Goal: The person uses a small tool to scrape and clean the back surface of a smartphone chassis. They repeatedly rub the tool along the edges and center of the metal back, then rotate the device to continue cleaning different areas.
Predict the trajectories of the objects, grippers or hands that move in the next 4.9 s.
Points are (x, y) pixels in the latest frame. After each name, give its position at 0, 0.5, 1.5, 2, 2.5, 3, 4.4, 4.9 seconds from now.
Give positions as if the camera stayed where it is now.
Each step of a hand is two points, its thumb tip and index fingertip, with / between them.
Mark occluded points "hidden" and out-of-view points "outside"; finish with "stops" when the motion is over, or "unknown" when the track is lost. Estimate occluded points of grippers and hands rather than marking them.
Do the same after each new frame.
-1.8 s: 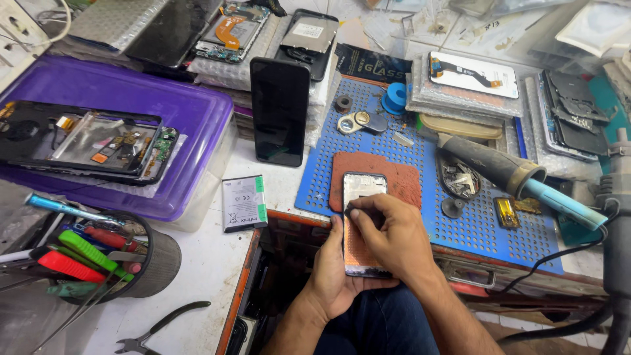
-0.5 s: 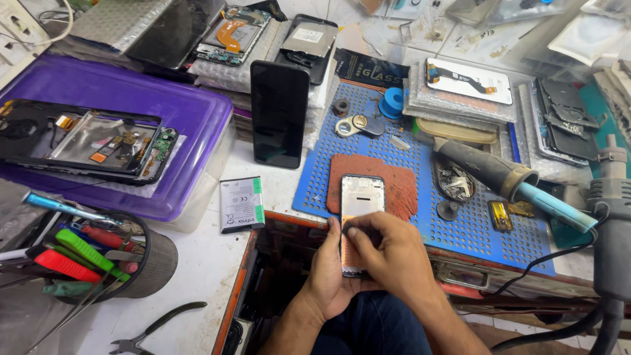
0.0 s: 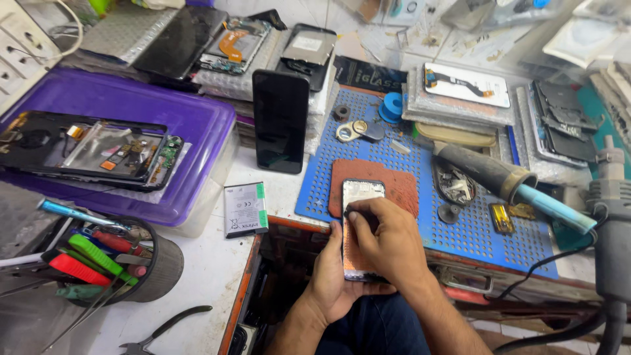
smartphone chassis with silver and copper plate: (364, 229) (364, 224) (393, 248) (396, 250) (392, 254) (377, 231) (366, 223) (367, 224)
small dark scraping tool: (348, 211) (365, 225) (405, 259) (400, 250) (418, 247) (448, 249) (375, 219) (378, 220)
left hand: (333, 221)/(379, 229) (333, 225)/(374, 224) (360, 253)/(408, 266) (367, 258)/(408, 264) (358, 250)/(405, 253) (374, 258)/(390, 222) (376, 230)/(368, 211) (376, 230)/(370, 211)
right hand: (353, 216)/(355, 207) (354, 257)/(351, 225) (381, 269)/(384, 254) (376, 267)/(390, 257) (405, 261)/(405, 251) (443, 267)/(434, 249) (381, 223)/(379, 211) (383, 224)/(381, 212)

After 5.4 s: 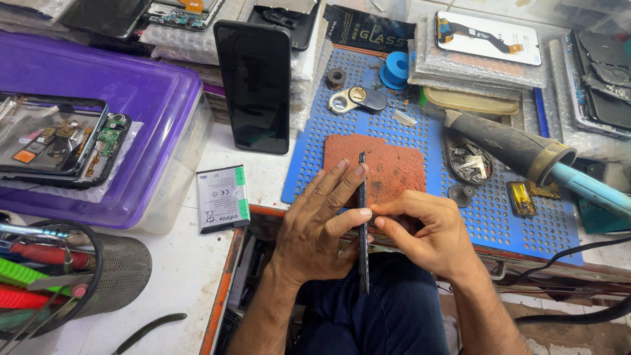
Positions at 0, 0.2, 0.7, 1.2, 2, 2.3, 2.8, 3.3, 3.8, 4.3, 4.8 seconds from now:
small dark scraping tool: hidden hidden hidden (374, 209) (373, 193) (372, 189) (370, 183) (369, 177) (369, 175) stops
left hand: (370, 228)/(365, 209) (372, 228)/(365, 210) (369, 228)/(368, 209) (371, 232)/(366, 210) (373, 238)/(366, 210) (364, 238)/(365, 209) (371, 243)/(364, 208) (375, 245)/(361, 203) (374, 247)/(360, 204) (378, 247)/(360, 203) (381, 252)/(357, 201)
right hand: (379, 222)/(376, 209) (376, 228)/(374, 218) (377, 225)/(375, 214) (380, 217)/(379, 201) (378, 200)/(380, 189) (376, 210)/(378, 201) (375, 187)/(379, 183) (372, 180)/(377, 174) (371, 181)/(374, 174) (374, 177)/(376, 172) (375, 173)/(377, 167)

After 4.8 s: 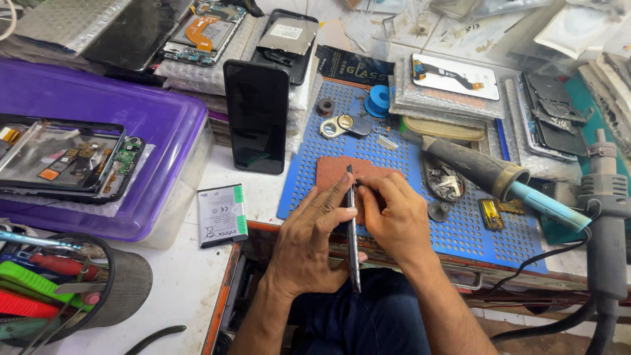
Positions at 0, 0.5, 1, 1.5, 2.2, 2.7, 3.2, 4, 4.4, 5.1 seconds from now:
smartphone chassis with silver and copper plate: (352, 229) (354, 226) (370, 215) (364, 212) (370, 197) (365, 194) (367, 193) (368, 194) stops
small dark scraping tool: (358, 184) (362, 180) (451, 191) (397, 193) (336, 186) (330, 186) (334, 182) (333, 183) stops
left hand: (371, 256)/(349, 209) (377, 255)/(347, 209) (357, 221)/(364, 212) (390, 249)/(379, 176) (367, 235)/(304, 161) (353, 234)/(299, 161) (354, 234)/(300, 162) stops
right hand: (364, 186)/(365, 180) (368, 184)/(369, 178) (456, 205)/(462, 192) (403, 198)/(404, 188) (337, 191)/(339, 184) stops

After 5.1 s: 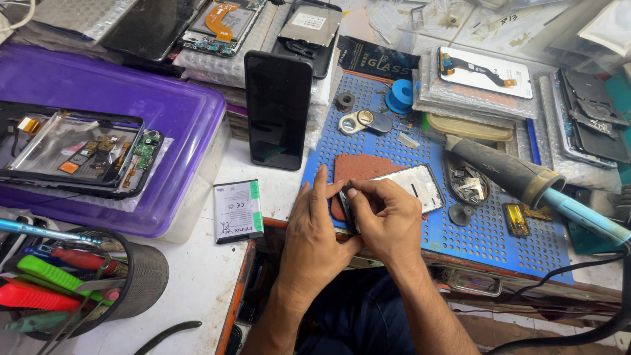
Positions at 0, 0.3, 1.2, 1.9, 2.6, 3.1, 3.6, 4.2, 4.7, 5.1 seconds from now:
small dark scraping tool: (348, 188) (351, 187) (348, 188) (348, 188) (345, 191) (346, 188) (346, 187) (368, 175) stops
left hand: (371, 233)/(321, 165) (372, 235)/(317, 166) (369, 237)/(316, 165) (370, 240)/(317, 167) (370, 240)/(316, 167) (370, 240)/(318, 167) (370, 240)/(316, 168) (354, 197)/(335, 189) (349, 189)/(336, 191) (346, 189)/(335, 189)
right hand: (353, 192)/(356, 182) (356, 190)/(360, 182) (352, 192)/(355, 183) (351, 193)/(353, 183) (351, 195)/(349, 183) (352, 192)/(352, 182) (351, 193)/(351, 182) (372, 178)/(372, 171) (377, 177)/(379, 172) (377, 179)/(379, 171)

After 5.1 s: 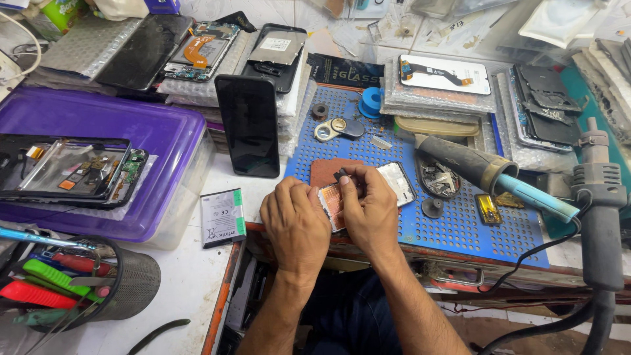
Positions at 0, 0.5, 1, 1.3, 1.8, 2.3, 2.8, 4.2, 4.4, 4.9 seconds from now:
small dark scraping tool: (341, 175) (340, 175) (334, 178) (333, 179) (325, 188) (320, 192) (320, 190) (322, 196) stops
left hand: (316, 188)/(306, 188) (315, 190)/(306, 191) (310, 195)/(304, 198) (309, 198)/(307, 206) (296, 197)/(297, 206) (346, 237)/(297, 174) (345, 237)/(292, 174) (344, 238)/(296, 177) (344, 239)/(298, 178) (340, 235)/(300, 179)
right hand: (344, 177)/(347, 170) (342, 177)/(347, 171) (336, 181)/(340, 172) (336, 182)/(339, 173) (329, 192)/(328, 184) (325, 197)/(321, 186) (326, 195)/(322, 185) (330, 201)/(323, 195) stops

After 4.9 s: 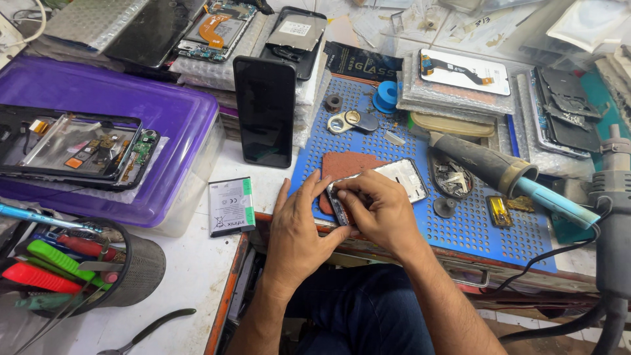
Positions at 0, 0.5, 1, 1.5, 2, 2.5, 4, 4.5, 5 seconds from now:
smartphone chassis with silver and copper plate: (377, 193) (379, 192) (378, 194) (378, 195) (378, 195) (372, 200) (362, 183) stops
small dark scraping tool: (336, 190) (336, 190) (336, 190) (355, 184) (383, 254) (360, 195) (346, 197) (344, 214) (343, 201)
left hand: (352, 230)/(316, 171) (351, 229)/(318, 171) (352, 231)/(318, 170) (336, 215)/(317, 170) (317, 221)/(313, 225) (367, 241)/(317, 175) (379, 235)/(308, 179) (382, 237)/(308, 177) (377, 233)/(308, 178)
right hand: (343, 195)/(341, 186) (344, 195)/(343, 187) (342, 195)/(343, 186) (357, 190)/(360, 181) (384, 259)/(391, 251) (367, 203)/(370, 192) (356, 205)/(356, 194) (349, 210)/(349, 199) (353, 207)/(354, 198)

